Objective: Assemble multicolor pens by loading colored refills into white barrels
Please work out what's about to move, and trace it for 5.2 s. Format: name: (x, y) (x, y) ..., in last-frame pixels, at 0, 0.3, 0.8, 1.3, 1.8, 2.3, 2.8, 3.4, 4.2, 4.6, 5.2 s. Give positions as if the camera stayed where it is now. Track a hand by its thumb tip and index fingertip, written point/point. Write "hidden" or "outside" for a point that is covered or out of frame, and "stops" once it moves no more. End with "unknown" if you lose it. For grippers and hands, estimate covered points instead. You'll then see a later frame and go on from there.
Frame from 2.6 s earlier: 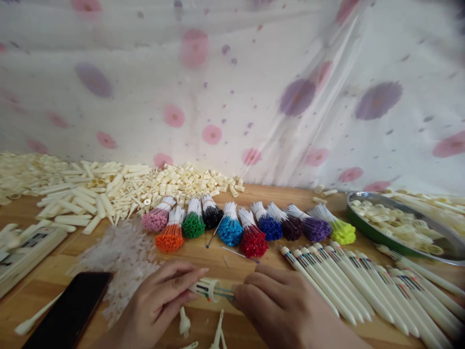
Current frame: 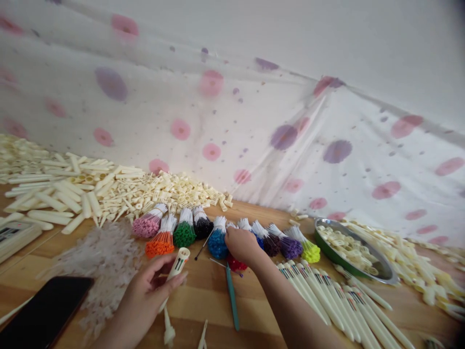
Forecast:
white slotted pen barrel: (173, 274) (183, 274) (181, 277) (182, 279) (190, 289) (191, 290) (194, 296) (190, 290) (194, 294) (193, 287) (194, 284)
light blue refill: (224, 234) (224, 245) (229, 285) (229, 285) (221, 295) (217, 298) (216, 300) (211, 290) hidden hidden hidden
left hand: (184, 271)/(183, 258) (194, 272)/(195, 259) (175, 273)/(191, 264) (177, 277)/(192, 267) (180, 285)/(200, 275) (185, 289)/(204, 278) (187, 296)/(206, 283) (186, 292)/(202, 277) (184, 294)/(204, 279) (179, 291)/(200, 273) (177, 288)/(199, 269)
right hand: (224, 241)/(227, 236) (230, 250)/(229, 259) (245, 288)/(265, 304) (244, 287)/(263, 298) (231, 296)/(247, 308) (225, 298)/(239, 312) (211, 291)/(226, 315) (229, 292)/(217, 285) (215, 292)/(206, 309) (206, 298)/(199, 309) (203, 293)/(195, 307)

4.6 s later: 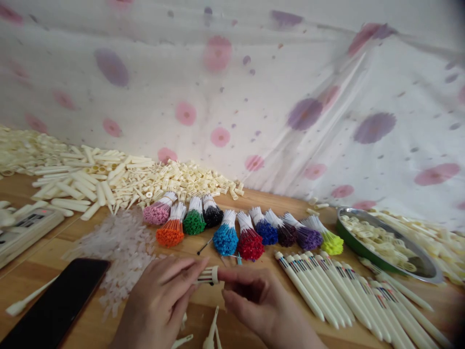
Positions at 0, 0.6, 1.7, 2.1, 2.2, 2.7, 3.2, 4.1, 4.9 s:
white slotted pen barrel: (201, 276) (202, 273) (209, 265) (208, 267) (208, 266) (208, 263) (211, 265) (193, 266) (201, 266)
left hand: (187, 279)/(208, 262) (184, 276)/(207, 258) (200, 269)/(215, 250) (199, 267)/(215, 253) (199, 268)/(216, 254) (199, 264)/(214, 247) (198, 270)/(216, 252) (202, 266)/(203, 251) (214, 267)/(211, 259)
right hand: (214, 290)/(207, 298) (212, 283)/(203, 295) (219, 265)/(216, 266) (214, 270)/(213, 275) (213, 271)/(215, 278) (217, 264)/(214, 266) (219, 266)/(219, 270) (274, 221)/(272, 227) (262, 239)/(260, 244)

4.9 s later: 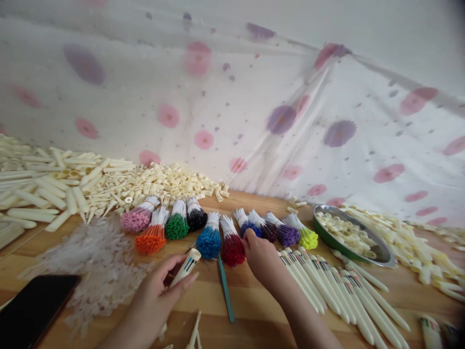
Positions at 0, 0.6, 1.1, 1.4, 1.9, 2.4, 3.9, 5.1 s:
white slotted pen barrel: (182, 272) (180, 273) (186, 279) (185, 275) (184, 273) (192, 282) (186, 280) (188, 287)
red refill: hidden (245, 243) (247, 240) (241, 250) (226, 268) (220, 280) hidden hidden
left hand: (195, 272)/(193, 264) (189, 275)/(192, 260) (191, 284)/(196, 264) (183, 279)/(198, 260) (181, 275)/(195, 259) (184, 284)/(202, 266) (184, 283)/(200, 264) (190, 291)/(206, 272)
right hand: (245, 240)/(244, 245) (248, 244)/(262, 250) (259, 249)/(267, 256) (267, 254)/(271, 264) (246, 269)/(251, 280) (237, 277)/(238, 288) (205, 265)/(210, 285) (203, 292)/(201, 298)

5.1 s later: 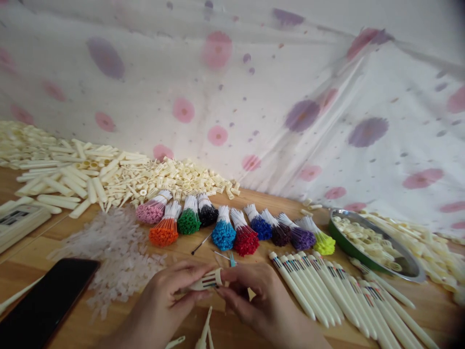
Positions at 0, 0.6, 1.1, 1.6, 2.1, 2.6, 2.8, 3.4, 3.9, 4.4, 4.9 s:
white slotted pen barrel: (201, 282) (205, 302) (212, 313) (213, 303) (207, 286) (198, 264) (203, 261) (248, 257) (239, 248) (242, 261) (246, 269)
dark blue refill: hidden hidden hidden hidden hidden hidden hidden (259, 215) (285, 241) (292, 264) (281, 271)
left hand: (203, 285)/(220, 268) (221, 318)/(234, 302) (223, 332)/(234, 307) (210, 308)/(229, 286) (195, 289)/(219, 269) (198, 270)/(208, 247) (206, 265)/(213, 245) (263, 242)/(254, 246) (247, 255)/(246, 250) (235, 263)/(249, 251) (240, 272)/(254, 259)
right hand: (217, 288)/(214, 294) (232, 305)/(223, 318) (240, 307)/(226, 319) (234, 298)/(230, 320) (230, 298)/(217, 301) (249, 257)/(244, 255) (281, 225)/(278, 233) (257, 217)/(257, 213) (302, 247)/(312, 265) (320, 263)/(333, 275) (297, 269)/(311, 281)

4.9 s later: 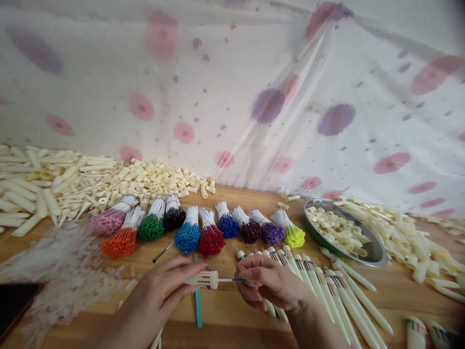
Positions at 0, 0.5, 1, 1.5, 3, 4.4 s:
dark blue refill: (228, 280) (226, 279) (220, 283) (219, 285) hidden hidden
left hand: (191, 283)/(207, 267) (194, 285)/(211, 269) (194, 287)/(210, 269) (197, 290)/(212, 267) (192, 292)/(211, 273) (190, 277)/(193, 274)
right hand: (243, 277)/(258, 287) (233, 273)/(249, 287) (226, 271)/(226, 294) (228, 287)/(217, 286) (216, 285)/(210, 291) (244, 240)/(242, 238)

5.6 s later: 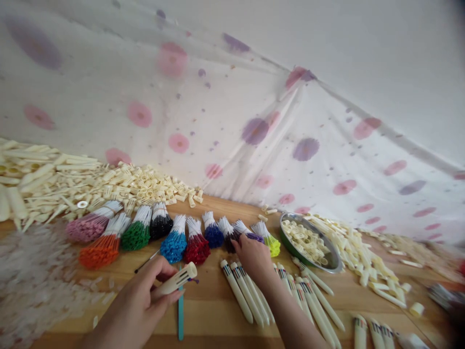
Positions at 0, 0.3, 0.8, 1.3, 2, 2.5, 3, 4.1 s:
white slotted pen barrel: (174, 282) (174, 282) (173, 280) (177, 287) (179, 291) (178, 292) (180, 295) (181, 300)
dark brown refill: hidden (234, 238) (231, 253) (220, 287) (221, 289) (219, 290) (216, 293) hidden
left hand: (179, 287)/(176, 286) (178, 285)/(176, 285) (173, 284)/(172, 283) (175, 289)/(178, 288) (174, 296)/(184, 292) (176, 294)/(182, 292) (172, 299)/(186, 292) (175, 309)/(186, 299)
right hand: (235, 241)/(240, 246) (232, 240)/(234, 246) (247, 259)/(245, 270) (234, 280)/(245, 294) (232, 280)/(239, 295) (232, 283)/(235, 295) (229, 285)/(234, 299) (221, 285)/(217, 291)

